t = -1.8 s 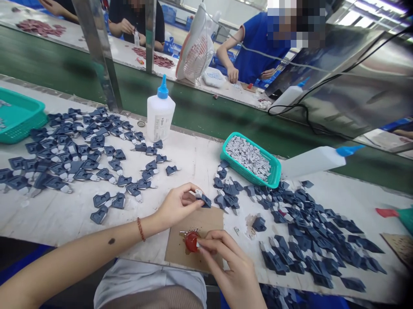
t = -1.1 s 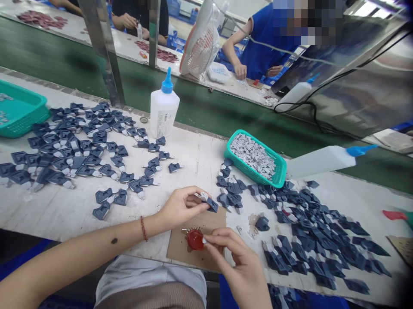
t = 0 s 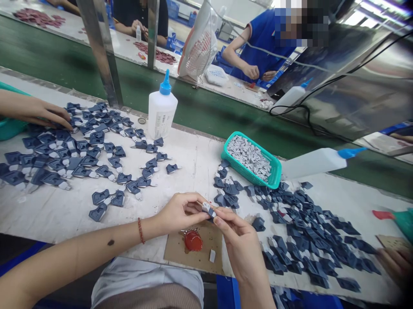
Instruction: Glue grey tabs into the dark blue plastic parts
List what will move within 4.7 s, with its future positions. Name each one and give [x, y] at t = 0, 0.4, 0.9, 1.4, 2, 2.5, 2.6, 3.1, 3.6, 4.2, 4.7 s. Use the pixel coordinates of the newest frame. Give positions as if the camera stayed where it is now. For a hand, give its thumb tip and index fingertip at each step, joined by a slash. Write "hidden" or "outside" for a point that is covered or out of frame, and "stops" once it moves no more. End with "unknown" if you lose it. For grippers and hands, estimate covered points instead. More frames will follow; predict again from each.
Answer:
dark blue plastic part: [210, 211] [205, 208] [186, 177] [178, 174] [167, 169] stops
dark blue plastic part: [218, 182] [218, 182] [218, 182] [218, 182] [218, 182] [209, 179] [208, 178] [203, 185] [200, 186] [200, 186] [204, 187]
small grey tab: hidden hidden hidden hidden hidden [242, 161] [241, 162] [242, 162] [215, 219] [194, 240] [194, 242]
left hand: [210, 216]/[212, 211] [213, 217]/[213, 207] [183, 182]/[191, 178] [184, 177]/[188, 166] [214, 187]/[219, 181] [208, 184]/[208, 178] [208, 185]/[205, 177] [204, 189]/[203, 180] [199, 190]/[201, 183] [200, 190]/[202, 184] [207, 193]/[206, 186]
right hand: [215, 216]/[216, 214] [213, 212]/[210, 210] [245, 160]/[245, 161] [238, 158]/[239, 157] [237, 159]/[238, 156] [242, 160]/[241, 160] [242, 160]/[241, 161] [244, 158]/[243, 160] [220, 221]/[216, 215] [200, 243]/[195, 244] [199, 245]/[194, 248]

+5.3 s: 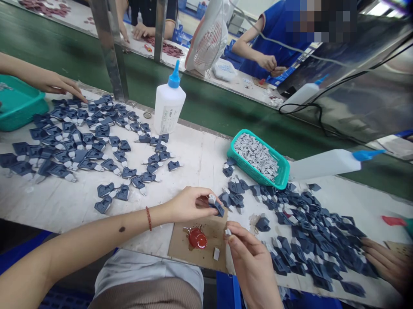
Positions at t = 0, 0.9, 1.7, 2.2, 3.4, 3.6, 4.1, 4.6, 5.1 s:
dark blue plastic part: [217, 207] [215, 210] [216, 204] [192, 169] [185, 163] stops
small grey tab: [228, 232] [220, 215] [220, 208] hidden hidden hidden hidden hidden hidden
dark blue plastic part: [230, 161] [230, 161] [230, 161] [230, 161] [230, 161] [231, 162] [227, 162] [222, 184] [210, 197]
small grey tab: hidden hidden hidden hidden [222, 229] [224, 230] [224, 228] [222, 227] [218, 236]
left hand: [218, 213]/[222, 208] [216, 216]/[217, 216] [221, 214]/[225, 202] [193, 173]/[201, 162] [235, 168]/[232, 161] [236, 166]/[231, 159] [234, 160]/[230, 156] [218, 183]/[222, 179] [213, 198]/[210, 193]
right hand: [228, 233]/[227, 227] [220, 216]/[220, 212] [222, 209]/[223, 206] [254, 158]/[252, 157] [225, 238]/[218, 234] [227, 238]/[220, 234] [227, 234]/[221, 228] [226, 234]/[220, 227] [220, 239]/[215, 236]

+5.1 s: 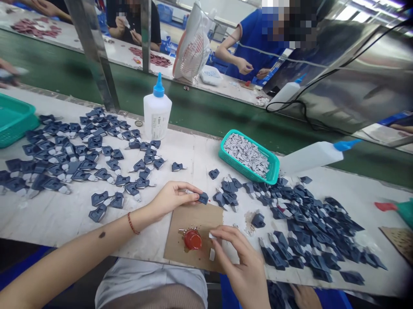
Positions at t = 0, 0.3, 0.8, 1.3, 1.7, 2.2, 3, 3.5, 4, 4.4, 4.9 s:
dark blue plastic part: [203, 197] [201, 199] [202, 203] [203, 207] [205, 212] [203, 212] [202, 213] [186, 184] [177, 180] [170, 176] [162, 172]
small grey tab: [212, 235] [196, 243] [195, 240] [205, 235] [212, 213] [207, 216] [205, 216] hidden hidden hidden hidden
dark blue plastic part: [214, 173] [214, 173] [214, 173] [214, 173] [214, 173] [214, 173] [214, 173] [214, 173] [214, 173] [214, 173] [204, 170]
left hand: [203, 197]/[201, 193] [203, 205]/[201, 195] [204, 209]/[204, 200] [201, 211]/[204, 205] [202, 217]/[205, 214] [202, 217]/[203, 216] [203, 218]/[211, 214] [187, 189]/[193, 180] [174, 175]/[177, 161] [177, 173]/[180, 157] [216, 180]/[222, 172]
right hand: [213, 238]/[209, 235] [202, 245]/[196, 243] [200, 244]/[195, 243] [208, 236]/[206, 234] [214, 215]/[212, 211] [208, 216]/[208, 212] [208, 216]/[209, 213] [236, 199]/[232, 195] [244, 161]/[244, 162] [244, 156]/[245, 158] [222, 222]/[217, 223]

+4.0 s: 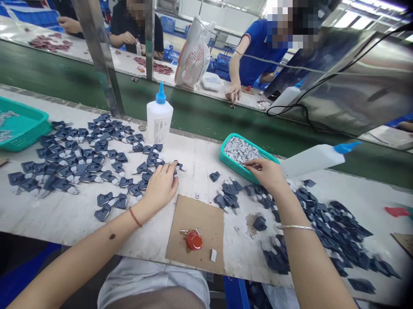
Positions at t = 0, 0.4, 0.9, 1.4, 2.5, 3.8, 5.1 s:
dark blue plastic part: [178, 181] [171, 178] [162, 174] stops
dark blue plastic part: [214, 177] [214, 177] [204, 173] [193, 169] [200, 192] [205, 203] [207, 212]
small grey tab: hidden hidden [218, 227] [215, 224] [212, 223] [198, 238] [211, 215]
left hand: [175, 177]/[178, 164] [178, 175]/[181, 160] [216, 183]/[223, 175] [198, 174]/[197, 167] [204, 193]/[197, 187] [208, 209]/[205, 200] [207, 215]/[208, 212]
right hand: [245, 164]/[244, 165] [244, 159]/[246, 161] [222, 223]/[218, 225] [219, 226]/[214, 221] [215, 227]/[211, 223] [205, 242]/[199, 240] [212, 217]/[211, 217]

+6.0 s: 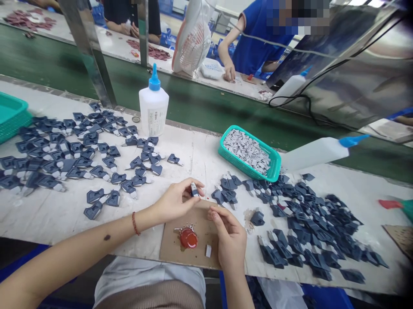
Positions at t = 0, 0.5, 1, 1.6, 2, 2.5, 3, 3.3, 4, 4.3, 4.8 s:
dark blue plastic part: [195, 191] [182, 168] [178, 169] [173, 170] stops
dark blue plastic part: [217, 196] [217, 196] [217, 196] [223, 200] [206, 184] [202, 196] [202, 199] stops
small grey tab: hidden hidden hidden [227, 217] [213, 228] [210, 230] [190, 236] [189, 235] [204, 229] [217, 204] [207, 205]
left hand: [199, 196]/[203, 188] [177, 176]/[184, 169] [187, 179]/[193, 173] [216, 196]/[225, 197] [205, 184]/[208, 182] [207, 201]/[204, 196] [204, 205]/[205, 200] [203, 204]/[205, 199] [204, 206]/[206, 200] [204, 209]/[208, 204] [204, 209]/[206, 207]
right hand: [214, 211]/[209, 209] [246, 155]/[244, 153] [243, 150]/[247, 148] [229, 214]/[225, 215] [217, 228]/[212, 223] [212, 235]/[208, 230] [197, 243]/[190, 241] [197, 244]/[189, 243] [208, 232]/[205, 231] [218, 207]/[214, 206] [209, 208]/[207, 206]

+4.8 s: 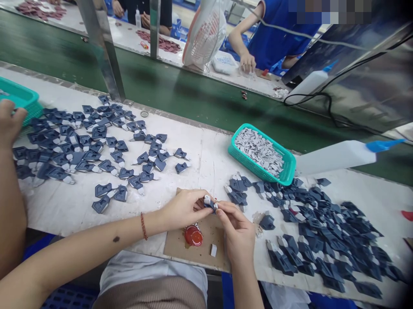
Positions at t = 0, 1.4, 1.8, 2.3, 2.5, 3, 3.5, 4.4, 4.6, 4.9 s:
dark blue plastic part: [210, 203] [195, 184] [187, 177] [178, 169] stops
small grey tab: [216, 206] [199, 186] hidden hidden hidden hidden hidden hidden hidden hidden
dark blue plastic part: hidden hidden hidden [235, 198] [235, 200] [208, 187] [204, 196] [207, 199] [207, 200] [209, 202]
small grey tab: hidden hidden hidden [264, 176] [242, 222] [232, 229] [231, 230] [196, 238] stops
left hand: [213, 210]/[215, 208] [200, 189]/[205, 178] [185, 172]/[190, 163] [231, 200]/[238, 197] [230, 199]/[236, 198] [209, 193]/[206, 187] [206, 201]/[207, 193] [210, 208]/[212, 198] [210, 208]/[209, 195] [213, 203]/[204, 194]
right hand: [218, 209]/[215, 207] [248, 189]/[244, 184] [261, 149]/[259, 148] [266, 179]/[265, 179] [245, 225]/[243, 227] [236, 238]/[235, 231] [237, 237]/[230, 232] [202, 239]/[195, 240] stops

